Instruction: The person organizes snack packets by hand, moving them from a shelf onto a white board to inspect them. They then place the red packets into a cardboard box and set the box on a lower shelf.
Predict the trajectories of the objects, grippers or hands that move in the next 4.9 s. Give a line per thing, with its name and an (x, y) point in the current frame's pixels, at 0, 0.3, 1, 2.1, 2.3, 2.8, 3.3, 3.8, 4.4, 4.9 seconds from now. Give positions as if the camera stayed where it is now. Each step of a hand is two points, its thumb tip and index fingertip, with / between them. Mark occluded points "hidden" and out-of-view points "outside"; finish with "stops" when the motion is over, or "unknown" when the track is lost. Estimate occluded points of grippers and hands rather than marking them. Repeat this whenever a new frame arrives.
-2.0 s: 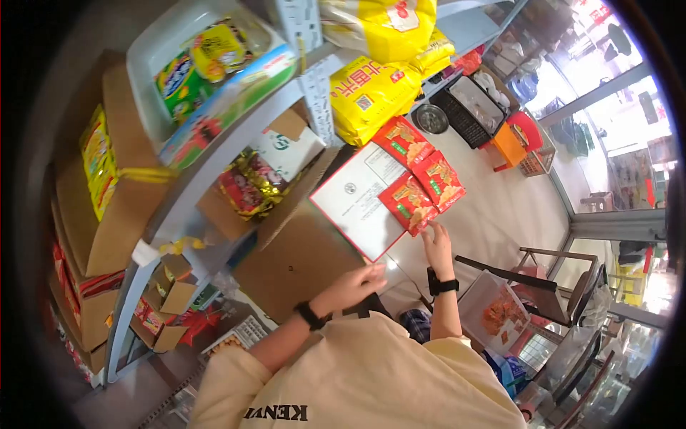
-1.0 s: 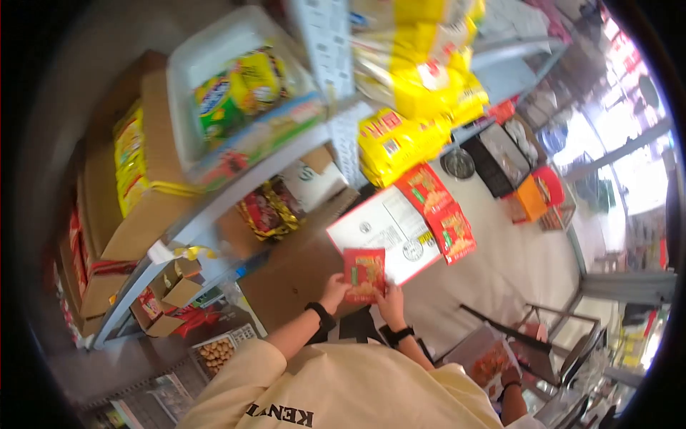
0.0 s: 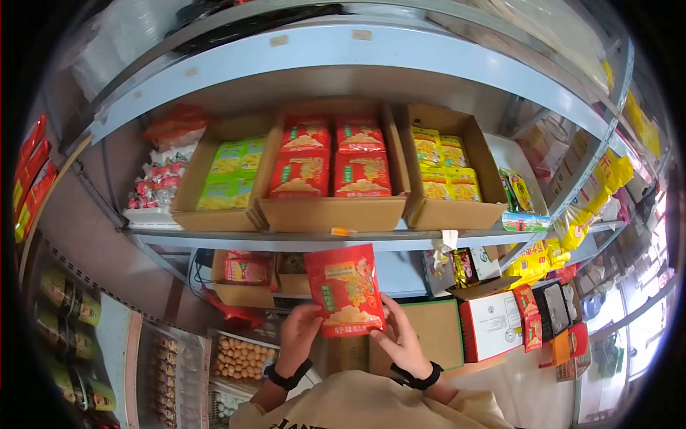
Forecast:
red snack packet: (345, 291) (305, 221) (300, 128) (305, 134) stops
red snack packet: (533, 332) (533, 332) (533, 332) (533, 332) (533, 332) (533, 332) (533, 332) (530, 331) (505, 319) (510, 325)
left hand: (321, 321)/(318, 308) (288, 268)/(274, 229) (286, 153)/(286, 134) (252, 293)/(285, 260) (311, 368)/(352, 334) (447, 340)/(453, 328) (526, 336)/(520, 340) (522, 337)/(514, 338) (508, 321)/(501, 318) (499, 333)/(497, 319)
right hand: (375, 330)/(383, 297) (337, 271)/(344, 228) (308, 141)/(308, 136) (422, 293)/(386, 258) (457, 369)/(430, 340) (509, 373)/(513, 364) (542, 342)/(544, 341) (530, 339)/(539, 336) (503, 332)/(510, 328) (513, 342)/(514, 330)

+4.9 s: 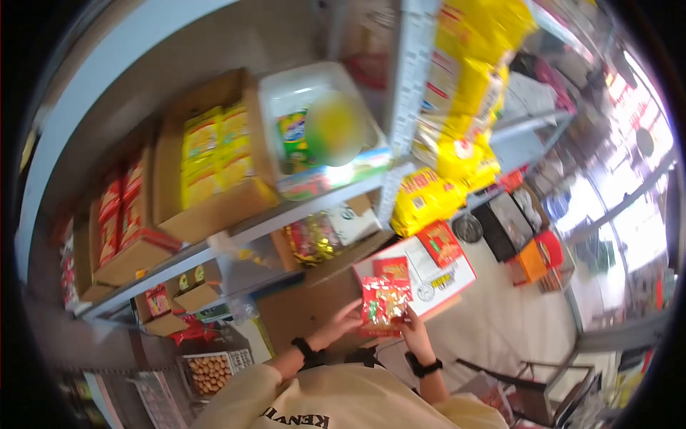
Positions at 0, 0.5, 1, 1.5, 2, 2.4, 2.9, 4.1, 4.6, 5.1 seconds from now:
red snack packet: (385, 304) (217, 318) (92, 251) (107, 238) stops
red snack packet: (392, 270) (392, 270) (392, 270) (392, 270) (392, 270) (392, 270) (392, 270) (392, 280) (376, 310) (247, 319)
left hand: (361, 322)/(362, 300) (202, 352)/(184, 322) (83, 287)/(78, 273) (98, 265)/(97, 251) (97, 268)/(96, 254) (98, 267)/(97, 253) (151, 335)/(145, 319) (380, 291)/(376, 288) (359, 320)/(362, 310) (218, 338)/(218, 322)
right hand: (398, 324)/(400, 305) (240, 350)/(236, 323) (98, 289)/(82, 263) (99, 271)/(102, 248) (98, 276)/(100, 258) (100, 274)/(101, 257) (206, 327)/(201, 314) (403, 298)/(417, 286) (383, 324)/(387, 318) (257, 343)/(254, 333)

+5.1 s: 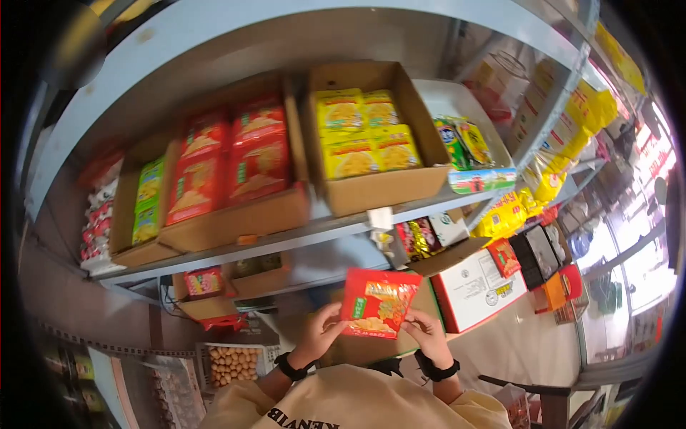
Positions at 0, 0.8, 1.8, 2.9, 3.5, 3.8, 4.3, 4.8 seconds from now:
red snack packet: (378, 304) (211, 171) (251, 114) (257, 116) stops
red snack packet: (504, 257) (504, 257) (504, 257) (504, 257) (504, 257) (504, 256) (494, 261) (462, 291)
left hand: (345, 324)/(344, 306) (197, 201)/(208, 179) (248, 154)/(253, 143) (367, 342)/(382, 320) (495, 288)/(493, 295) (500, 261)/(494, 265) (498, 267)/(487, 268) (462, 303)/(460, 302)
right hand: (403, 325)/(401, 315) (232, 191)/(243, 158) (259, 139)/(263, 135) (448, 342)/(454, 321) (510, 297)/(514, 294) (517, 265)/(523, 258) (504, 271)/(515, 263) (470, 309)/(485, 298)

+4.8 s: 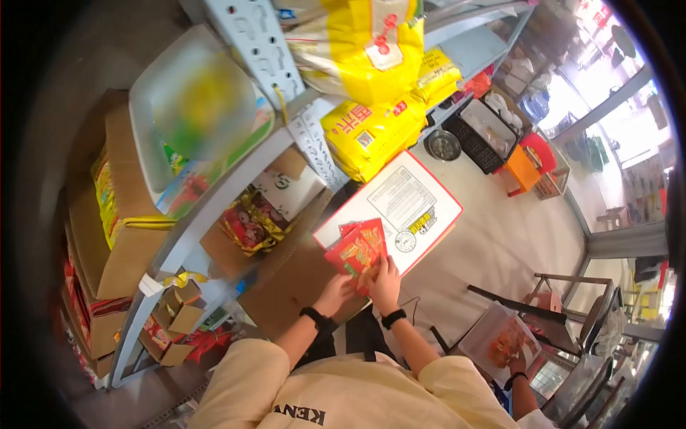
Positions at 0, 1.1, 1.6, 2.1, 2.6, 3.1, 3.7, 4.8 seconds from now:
red snack packet: (359, 249) (119, 339) (81, 294) (81, 294) (81, 294) (80, 297) (80, 292) hidden
red snack packet: (349, 236) (356, 258) stops
left hand: (350, 276)/(353, 271) (124, 383)/(116, 378) (84, 339)/(83, 329) (85, 339)/(83, 331) (86, 340)/(84, 328) (87, 341)/(82, 327) (91, 340)/(88, 326) (317, 286)/(327, 278)
right hand: (371, 275)/(385, 254) (133, 375)/(127, 367) (85, 322)/(82, 311) (84, 322)/(84, 313) (85, 323)/(80, 309) (83, 333)/(79, 317) (87, 329)/(83, 312) (382, 298)/(392, 283)

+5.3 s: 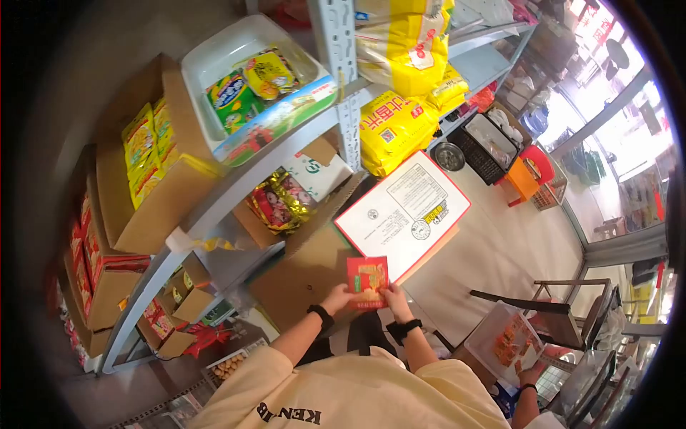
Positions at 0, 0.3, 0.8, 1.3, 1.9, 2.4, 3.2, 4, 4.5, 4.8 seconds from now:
red snack packet: (368, 282) (327, 313) (133, 360) (80, 357) (59, 262) (59, 255) (47, 316) (65, 248) (69, 241) (72, 244)
left hand: (361, 293)/(359, 291) (310, 328)/(311, 319) (139, 371)/(127, 362) (100, 376)/(84, 362) (72, 291)/(69, 273) (83, 293)/(73, 267) (84, 365)/(70, 334) (74, 258)/(69, 234) (79, 251)/(74, 229) (69, 254)/(63, 229)
right hand: (380, 289)/(378, 282) (339, 325)/(340, 314) (164, 387)/(138, 373) (106, 377)/(79, 355) (71, 270)/(65, 244) (76, 267)/(70, 246) (123, 409)/(111, 388) outside/(174, 415) (204, 424)/(189, 398) outside/(203, 410)

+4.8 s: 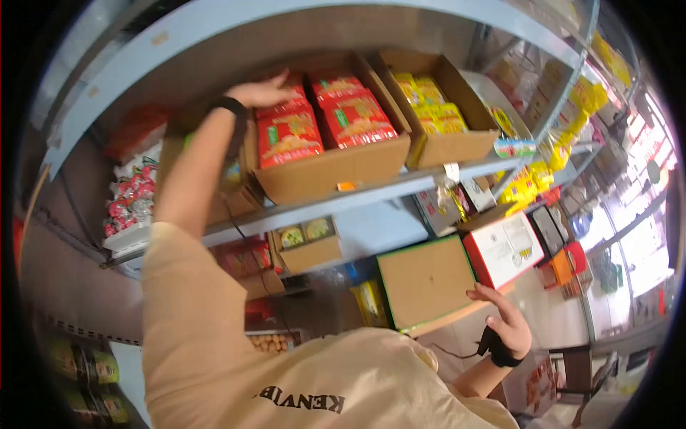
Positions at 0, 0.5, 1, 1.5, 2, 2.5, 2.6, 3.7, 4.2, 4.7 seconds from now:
cardboard box of pink-red packets: (247, 266) (247, 266) (247, 266) (247, 266) (247, 266) (247, 266) (243, 265) (246, 276) (246, 277) (254, 288)
left hand: (296, 97)/(283, 77) (337, 349)/(373, 314) (377, 332)/(374, 307) (397, 344)/(386, 323) (324, 349)/(308, 334) (243, 278)/(251, 288) (242, 274)/(250, 282) (239, 308)/(244, 311) (239, 320)/(243, 317) (249, 341)/(258, 341)
right hand: (485, 321)/(480, 289) (458, 322)/(455, 301) (473, 328)/(470, 316) (510, 310)/(507, 299) (486, 315)/(482, 304) (359, 311)/(354, 307) (322, 307)/(319, 305) (277, 297)/(283, 296) (280, 301)/(284, 295) (291, 320)/(290, 318)

